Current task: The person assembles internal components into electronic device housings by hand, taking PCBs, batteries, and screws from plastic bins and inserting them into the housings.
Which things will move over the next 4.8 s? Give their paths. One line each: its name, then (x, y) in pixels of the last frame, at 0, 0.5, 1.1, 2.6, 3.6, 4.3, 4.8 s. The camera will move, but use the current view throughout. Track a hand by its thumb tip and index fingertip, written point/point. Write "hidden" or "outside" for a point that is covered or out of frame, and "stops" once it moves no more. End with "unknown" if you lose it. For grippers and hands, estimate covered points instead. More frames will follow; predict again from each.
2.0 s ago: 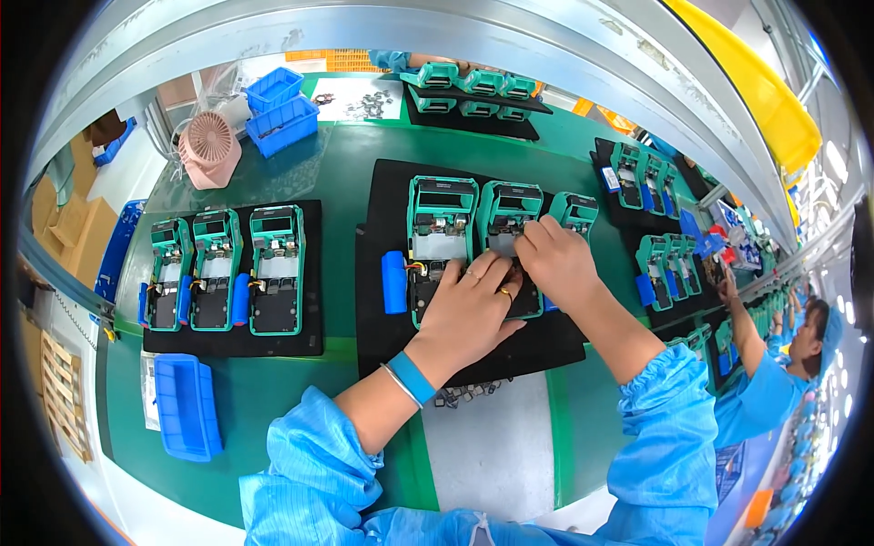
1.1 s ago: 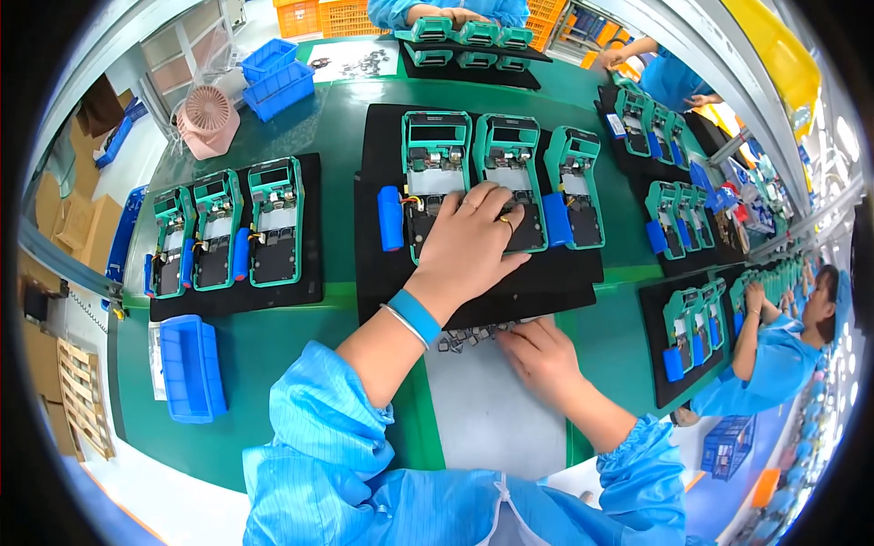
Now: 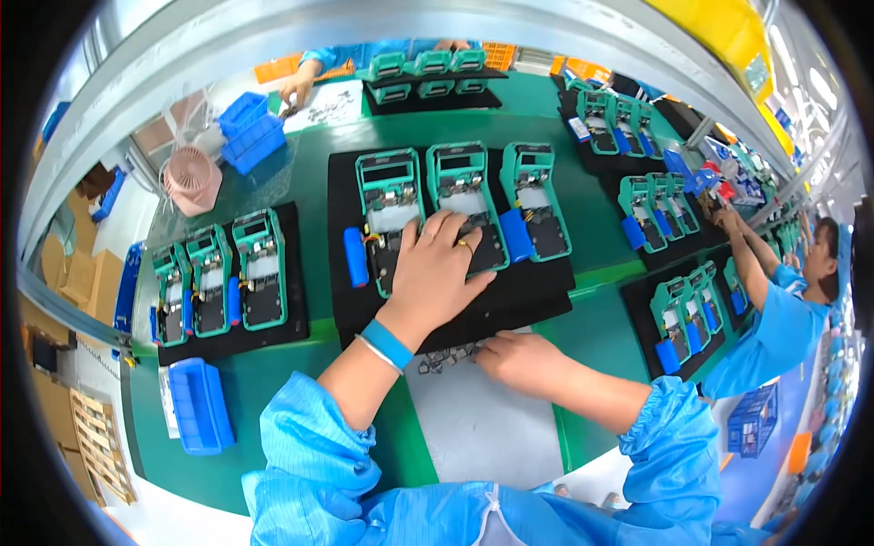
black foam tray with three green housings: (451, 239) (451, 239) (451, 239) (451, 239) (531, 283) (601, 349) (636, 355)
left hand: (486, 275)/(479, 233) (541, 268)/(545, 230) (537, 270)/(543, 236) (537, 283)/(544, 242) (384, 301)/(376, 279) (463, 405)/(453, 375) (542, 395)/(531, 374)
right hand: (498, 365)/(497, 359) (548, 212)/(548, 207) (543, 215)/(542, 208) (560, 239)/(571, 221) (640, 298)/(631, 292) (672, 379)/(671, 372) (521, 440)/(540, 406)

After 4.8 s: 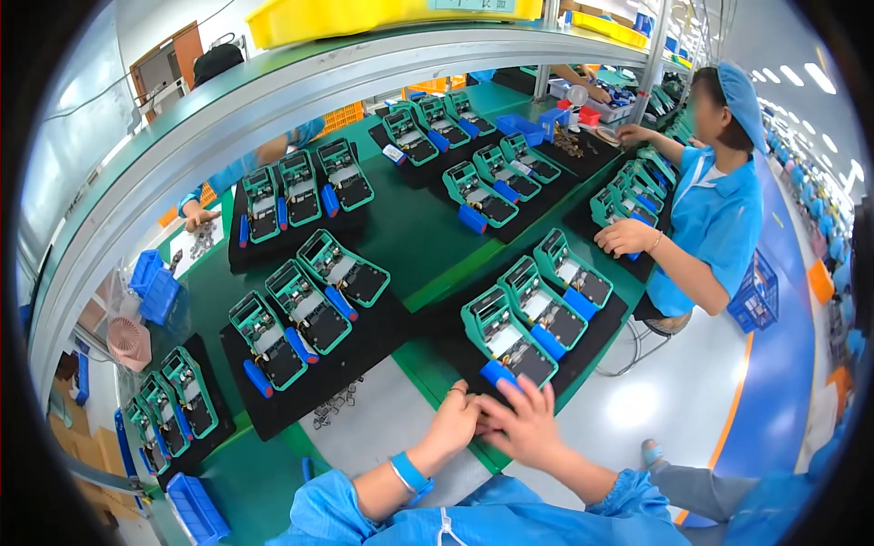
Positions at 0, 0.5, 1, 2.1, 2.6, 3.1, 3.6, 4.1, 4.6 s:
black foam tray with three green housings: (530, 328) (559, 284) (514, 299) stops
green device housing with blue battery: (268, 341) (268, 341) (268, 341) (289, 352) (291, 351) (290, 351) (285, 353) (285, 356) (275, 357)
left hand: (479, 397)/(466, 382) (416, 406)/(412, 383) (300, 385)/(265, 365) (330, 398)/(310, 371) (336, 394)/(317, 372) (337, 394)/(319, 371) (331, 392)/(314, 371) (331, 395)/(313, 373) (347, 350)/(328, 322)
right hand: (485, 442)/(480, 408) (553, 366)/(547, 333) (394, 402)/(396, 394) (408, 383)/(406, 382) (307, 338)/(306, 339) (304, 329)/(297, 328) (376, 419)/(358, 416) (400, 414)/(389, 411) (422, 408)/(420, 401)

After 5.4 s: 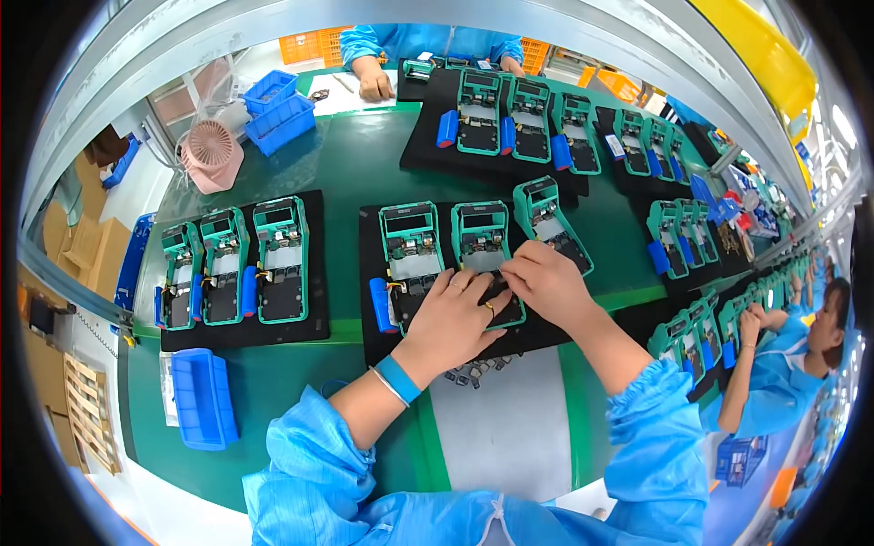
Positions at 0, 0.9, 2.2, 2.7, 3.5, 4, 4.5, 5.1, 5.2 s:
green device housing with blue battery: (552, 225) (552, 225) (552, 225) (539, 234) (541, 261) (543, 262) (538, 257) (549, 262) (549, 262)
left hand: (496, 331)/(507, 294) (500, 332)/(508, 295) (543, 301)/(547, 268) (556, 292)/(559, 260) (549, 325)/(566, 290) (552, 323)/(565, 292) (550, 324)/(566, 290) (300, 168)/(287, 143) (296, 177)/(279, 148)
right hand: (510, 277)/(512, 275) (507, 254)/(504, 247) (487, 407)/(488, 401) (555, 385)/(553, 378) (557, 267)/(558, 263) (558, 266)/(559, 261) (555, 260)/(553, 246) (588, 306)/(593, 289) (588, 307)/(593, 290)

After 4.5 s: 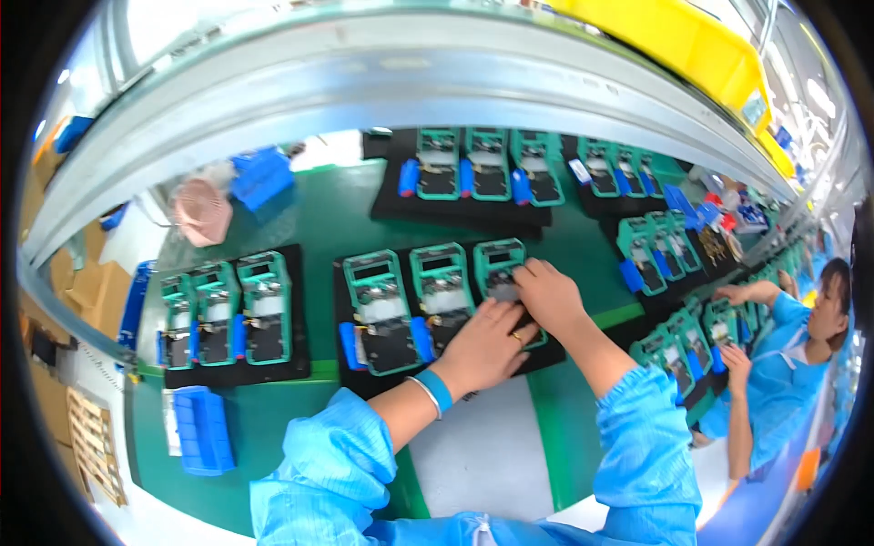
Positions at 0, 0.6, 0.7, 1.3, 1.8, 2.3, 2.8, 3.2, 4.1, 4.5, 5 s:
large blue plastic bin: (262, 184) (262, 184) (262, 184) (262, 184) (262, 184) (306, 194) (247, 320) (183, 426) (195, 433) stops
small blue plastic parts bin: (255, 161) (255, 161) (255, 161) (255, 161) (255, 161) (255, 161) (255, 161) (255, 161) (343, 188) (319, 206) (473, 366)
left hand: (523, 355)/(536, 322) (284, 223)/(271, 199) (282, 230)/(265, 203) (295, 232)/(280, 213) (333, 201)/(304, 164) (322, 225)/(310, 205) (255, 344)/(237, 329) (199, 424)/(185, 418) (338, 234)/(328, 209) (320, 228)/(313, 214) (423, 414)/(431, 406)
right hand: (526, 293)/(523, 279) (565, 334)/(569, 317) (565, 335)/(569, 318) (603, 414)/(591, 399) (599, 449)/(587, 438) (609, 417)/(618, 397) (582, 373)/(588, 351) (559, 372)/(560, 349) (535, 384)/(532, 371) (515, 391)/(511, 380) (497, 410)/(480, 384)

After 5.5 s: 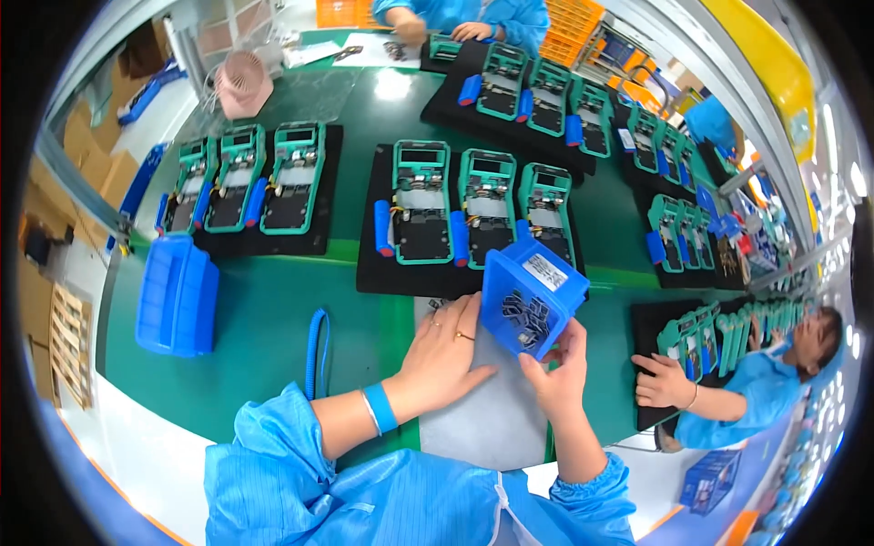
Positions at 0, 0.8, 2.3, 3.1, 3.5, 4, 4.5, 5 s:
black foam tray with three green housings: (471, 221) (471, 221) (471, 221) (467, 222) (471, 225) (517, 231) (655, 247) (689, 236)
small blue plastic parts bin: (533, 296) (566, 225) (320, 42) stops
green device housing with blue battery: (421, 202) (421, 202) (421, 202) (412, 201) (416, 202) (456, 207) (629, 225) (672, 219)
green device housing with blue battery: (488, 207) (488, 207) (488, 207) (475, 207) (479, 209) (522, 217) (658, 240) (693, 229)
green device housing with blue battery: (546, 214) (546, 214) (546, 214) (532, 216) (539, 216) (585, 220) (694, 245) (721, 231)
left hand: (489, 367)/(475, 293) (484, 419)/(503, 355) (465, 396)/(486, 340) (333, 206)/(329, 199) (355, 207)/(348, 216) (394, 206)/(381, 207) (591, 219)/(577, 219) (658, 215)/(646, 214)
right hand: (516, 355)/(558, 313) (567, 282)/(595, 252) (475, 403)/(474, 384) (558, 275)/(564, 264) (565, 256)/(555, 267) (612, 269)/(608, 265) (707, 283)/(705, 282) (729, 259)/(730, 259)

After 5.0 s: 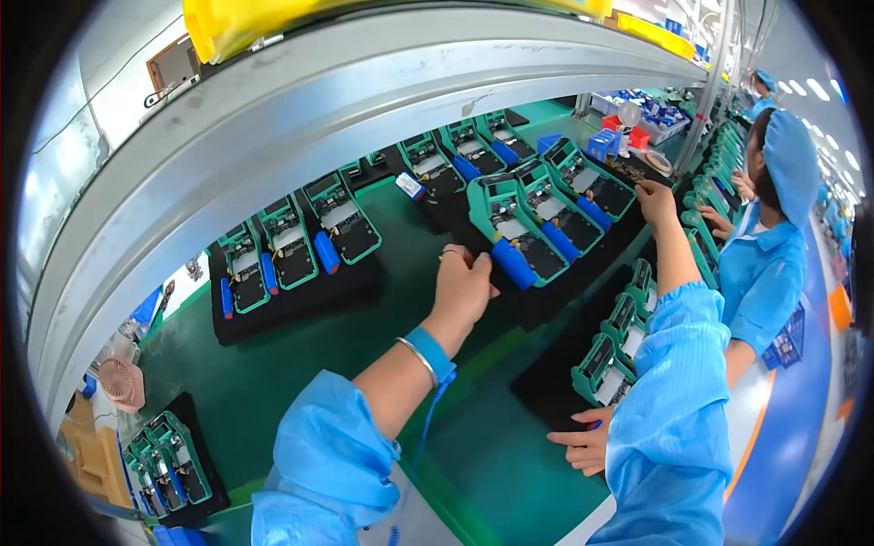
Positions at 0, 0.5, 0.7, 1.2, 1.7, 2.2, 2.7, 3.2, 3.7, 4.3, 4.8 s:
black foam tray with three green housings: (294, 248) (294, 248) (294, 248) (309, 277) (295, 301) (304, 392) stops
green device housing with blue battery: (516, 229) (529, 244) stops
left hand: (486, 251)/(473, 260) (465, 300)/(447, 283) (351, 317)/(340, 302) (234, 304)/(231, 306) (236, 374)/(233, 376) (259, 475)/(253, 470) (278, 494)/(242, 467) (312, 480)/(288, 453) (301, 476)/(282, 453) (309, 470)/(287, 448) (308, 470)/(287, 450)
right hand: (632, 187)/(633, 184) (617, 195)/(621, 193) (565, 183)/(564, 167) (378, 248)/(392, 247) (375, 293)/(395, 284) (423, 379)/(431, 367) (393, 513)/(386, 507) (407, 524)/(397, 518) (368, 513)/(348, 509) (273, 414)/(263, 416) (264, 408)/(257, 411)

